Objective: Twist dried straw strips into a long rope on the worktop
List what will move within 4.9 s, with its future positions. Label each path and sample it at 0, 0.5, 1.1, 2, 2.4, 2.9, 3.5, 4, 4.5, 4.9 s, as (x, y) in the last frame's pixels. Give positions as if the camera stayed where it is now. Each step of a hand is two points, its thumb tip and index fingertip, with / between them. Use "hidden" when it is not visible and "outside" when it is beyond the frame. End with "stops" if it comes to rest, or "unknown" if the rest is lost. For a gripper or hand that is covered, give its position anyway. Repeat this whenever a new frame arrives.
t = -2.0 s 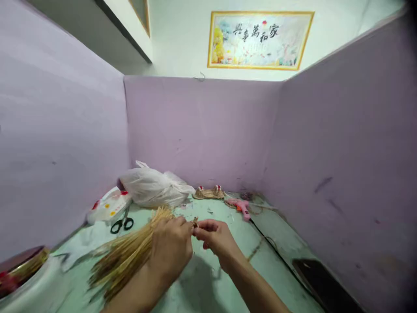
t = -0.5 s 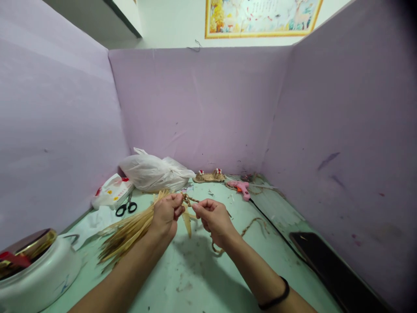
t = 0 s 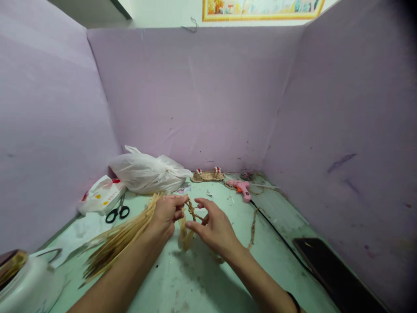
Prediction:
twisted straw rope: (192, 211) (211, 202) (207, 202) (208, 201) (211, 199) (213, 201) (208, 202) stops
left hand: (188, 196)/(180, 203) (214, 219)/(216, 220) (205, 219)/(205, 221) (203, 227)/(205, 223) (206, 198)/(203, 208) (212, 203)/(211, 203) (206, 208)/(206, 207) (208, 205)/(205, 206) (210, 202)/(205, 205) (210, 201)/(207, 204)
right hand: (190, 222)/(194, 203) (211, 194)/(210, 197) (209, 196)/(211, 201) (210, 196)/(209, 196) (210, 196)/(210, 198) (212, 196)/(211, 199) (212, 198)/(212, 201) (217, 198)/(217, 200) (212, 208)/(209, 208) (211, 205)/(210, 204)

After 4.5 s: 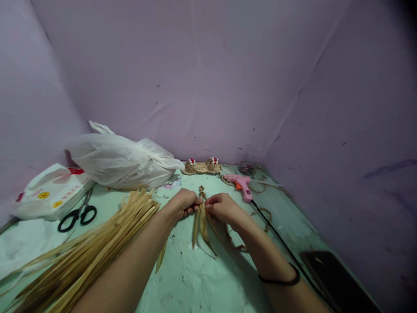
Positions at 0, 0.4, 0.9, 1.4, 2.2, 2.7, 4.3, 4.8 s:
left hand: (203, 202)/(197, 207) (205, 202)/(200, 206) (199, 210)/(200, 208) (196, 208)/(198, 208) (203, 198)/(206, 203) (204, 208)/(202, 208) (200, 206)/(201, 209) (201, 209)/(197, 212)

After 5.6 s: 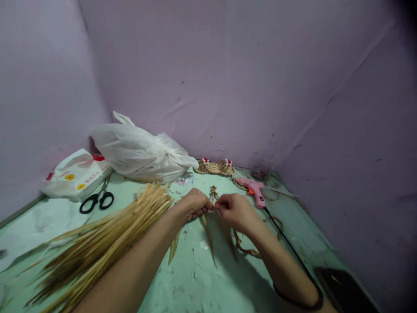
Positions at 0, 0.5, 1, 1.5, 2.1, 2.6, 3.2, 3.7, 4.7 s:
left hand: (211, 209)/(208, 208) (211, 211)/(211, 214) (218, 218)/(216, 217) (216, 209)/(217, 212) (213, 210)/(209, 210) (214, 210)/(213, 211) (208, 212)/(207, 216) unknown
right hand: (218, 209)/(216, 212) (213, 210)/(213, 214) (217, 210)/(216, 210) (218, 212)/(215, 212) (218, 221)/(215, 219) (218, 205)/(218, 208) (215, 212)/(217, 215) (219, 212)/(221, 212) (220, 214)/(215, 213)

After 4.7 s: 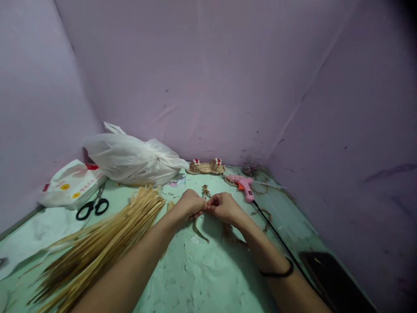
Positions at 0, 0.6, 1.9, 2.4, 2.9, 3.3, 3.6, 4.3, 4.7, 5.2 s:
twisted straw rope: (206, 200) (204, 201) hidden hidden (218, 214) (205, 203) stops
long dried straw strip: hidden hidden hidden (140, 203) (145, 197) (249, 236) (222, 219) (218, 218) (211, 213) (208, 213)
right hand: (210, 211)/(206, 210) (208, 216)/(207, 221) (172, 203)/(174, 205) (151, 194)/(158, 200) (171, 164)/(175, 170) (220, 199)/(217, 197) (215, 206)/(213, 205) (212, 212)/(209, 211) (210, 213)/(209, 214) (209, 213)/(209, 214)

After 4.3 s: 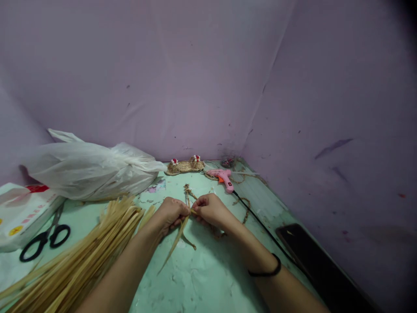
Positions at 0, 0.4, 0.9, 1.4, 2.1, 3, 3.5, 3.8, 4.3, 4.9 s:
long dried straw strip: (202, 217) (194, 213) (191, 214) (205, 224) (197, 232) (197, 269) (192, 271) (167, 292) (178, 267) (163, 274)
left hand: (188, 213)/(188, 215) (190, 214)/(188, 217) (183, 218)/(183, 222) (187, 211)/(187, 213) (189, 216)/(188, 216) (186, 211)/(184, 212) (184, 216)/(181, 220) (191, 220)/(189, 219) (188, 212)/(190, 216) (187, 218)/(189, 222)
right hand: (195, 212)/(192, 212) (194, 214)/(192, 215) (192, 215)/(192, 215) (193, 214)/(193, 216) (195, 214)/(192, 216) (187, 213)/(191, 209) (188, 213)/(194, 212) (189, 214)/(194, 210) (190, 213)/(189, 212) (195, 217)/(196, 219)

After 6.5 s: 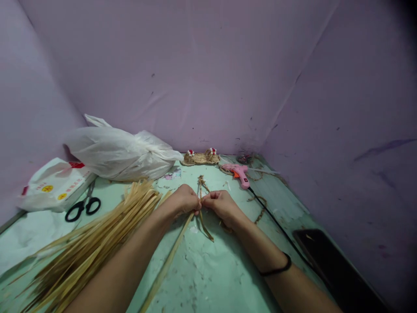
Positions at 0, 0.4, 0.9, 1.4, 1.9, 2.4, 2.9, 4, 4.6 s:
long dried straw strip: (170, 258) (196, 258) (236, 242) (230, 234) (231, 245) (238, 260) (234, 260) (272, 241) (183, 265)
left hand: (196, 208)/(198, 211) (205, 212)/(203, 211) (204, 203)/(207, 205) (203, 210)/(200, 209) (201, 207)/(197, 206) (202, 208)/(200, 210) (207, 219)/(207, 216) (204, 211)/(197, 212) (199, 213)/(195, 212)
right hand: (205, 204)/(203, 206) (206, 203)/(206, 204) (205, 205)/(205, 205) (211, 207)/(209, 208) (205, 210)/(205, 214) (205, 208)/(205, 210) (208, 208)/(207, 207) (207, 222)/(205, 227) (203, 211)/(201, 214)

